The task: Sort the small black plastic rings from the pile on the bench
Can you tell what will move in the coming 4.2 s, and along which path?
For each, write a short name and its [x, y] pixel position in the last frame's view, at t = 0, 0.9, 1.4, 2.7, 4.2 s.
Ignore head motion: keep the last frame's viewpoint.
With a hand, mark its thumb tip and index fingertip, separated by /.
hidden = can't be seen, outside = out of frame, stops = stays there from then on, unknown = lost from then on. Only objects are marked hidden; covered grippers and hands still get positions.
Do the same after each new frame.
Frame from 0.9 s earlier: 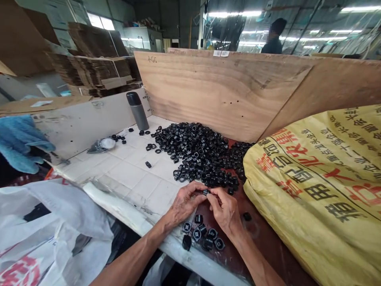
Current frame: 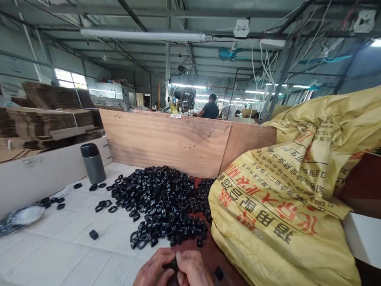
black ringed plastic cap: [174, 263] outside stops
black ringed plastic cap: hidden [182, 256] [168, 257] [169, 256] [168, 261]
right hand: [174, 248]/[180, 270] [181, 258]/[180, 255] [172, 258]/[171, 252] [172, 256]/[171, 255] [172, 254]/[173, 270]

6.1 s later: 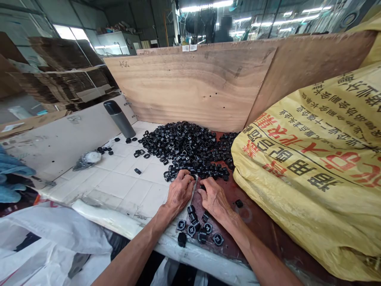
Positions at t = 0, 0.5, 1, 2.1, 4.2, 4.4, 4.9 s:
black ringed plastic cap: [202, 187] [199, 188] [195, 188] [193, 190] [193, 190] [194, 188] [193, 198]
small black plastic ring: [193, 176] [189, 189] [192, 188] hidden hidden hidden hidden
left hand: [193, 180]/[194, 182] [187, 192]/[190, 185] [193, 193]/[192, 186] [195, 194]/[194, 188] [193, 194]/[191, 188] [195, 195]/[193, 188] [189, 201]/[189, 197]
right hand: [202, 189]/[199, 187] [200, 190]/[195, 185] [198, 189]/[194, 185] [196, 189]/[199, 197] [194, 191]/[193, 189] [194, 191]/[195, 191] [197, 189]/[205, 203]

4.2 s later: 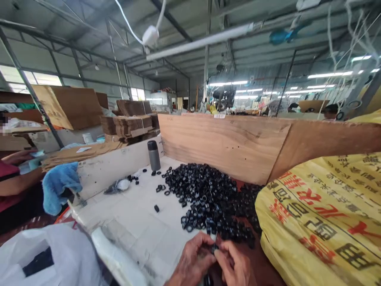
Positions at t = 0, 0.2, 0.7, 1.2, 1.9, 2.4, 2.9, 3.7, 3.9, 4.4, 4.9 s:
black ringed plastic cap: [214, 248] [214, 246] [211, 260] [203, 269] hidden hidden hidden hidden hidden hidden hidden
black plastic cap: outside outside outside [248, 273] [219, 254] [214, 248] stops
small black plastic ring: hidden hidden hidden hidden [206, 253] [211, 247] [211, 246] hidden hidden hidden hidden
left hand: [217, 253]/[213, 245] [219, 256]/[215, 245] [210, 263]/[210, 257] [204, 234]/[198, 217] [210, 260]/[207, 249] [214, 254]/[212, 245] [214, 250]/[213, 242] [217, 253]/[215, 243] [217, 254]/[215, 244] [217, 257]/[216, 247] [215, 254]/[214, 244]
right hand: [217, 250]/[215, 246] [217, 249]/[217, 251] [220, 248]/[229, 272] [254, 267]/[258, 268] [229, 260]/[227, 257] [219, 253]/[217, 247] [222, 256]/[217, 250] [219, 248]/[221, 246] [217, 249]/[219, 245] [220, 250]/[219, 258] [220, 251]/[220, 258]

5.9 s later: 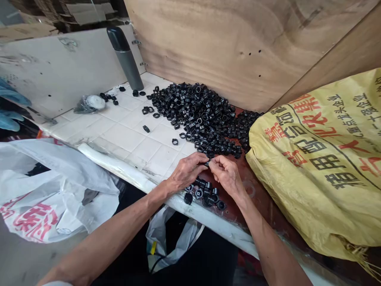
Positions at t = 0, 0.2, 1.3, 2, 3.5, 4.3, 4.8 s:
bunch of black plastic caps: [204, 194] [204, 194] [190, 221] hidden hidden hidden hidden
left hand: [206, 167]/[210, 162] [203, 170]/[210, 165] [184, 221]/[189, 209] [172, 218]/[173, 220] [193, 161]/[189, 144] [205, 173]/[199, 161] [203, 170]/[205, 166]
right hand: [209, 162]/[211, 168] [212, 160]/[213, 170] [184, 222]/[183, 196] [174, 227]/[174, 209] [205, 163]/[204, 151] [223, 154]/[220, 149] [218, 165]/[215, 160]

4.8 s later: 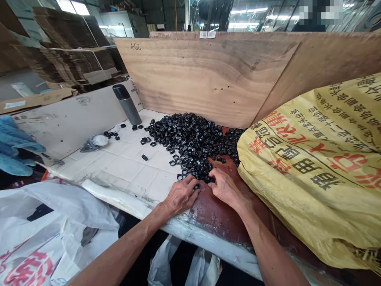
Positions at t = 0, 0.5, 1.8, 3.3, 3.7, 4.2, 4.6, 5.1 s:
black ringed plastic cap: [211, 180] [201, 181] [191, 185] [191, 183] [191, 184] [171, 187] [156, 187] [156, 187]
small black plastic ring: [197, 186] [185, 181] hidden hidden hidden hidden hidden hidden
left hand: [199, 189]/[201, 185] [189, 183]/[188, 179] [191, 188]/[192, 182] [190, 186]/[191, 179] [189, 187]/[191, 181] [170, 188]/[174, 184] [187, 190]/[189, 182] [186, 183]/[188, 180]
right hand: [213, 183]/[209, 178] [202, 183]/[199, 178] [195, 183]/[196, 194] [194, 187]/[193, 184] [194, 184]/[193, 186] [205, 177]/[209, 183] [204, 187]/[196, 182] [197, 189]/[195, 188]

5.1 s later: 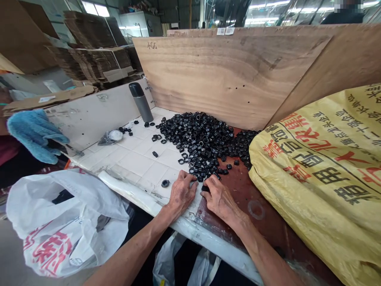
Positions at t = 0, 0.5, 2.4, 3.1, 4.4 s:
black ringed plastic cap: [205, 188] [201, 179] hidden [200, 183] [200, 181]
left hand: [195, 182]/[196, 180] [197, 183]/[196, 179] [204, 195]/[202, 180] [200, 190]/[201, 179] [200, 186]/[201, 178]
right hand: [205, 190]/[204, 188] [206, 184]/[203, 177] unknown

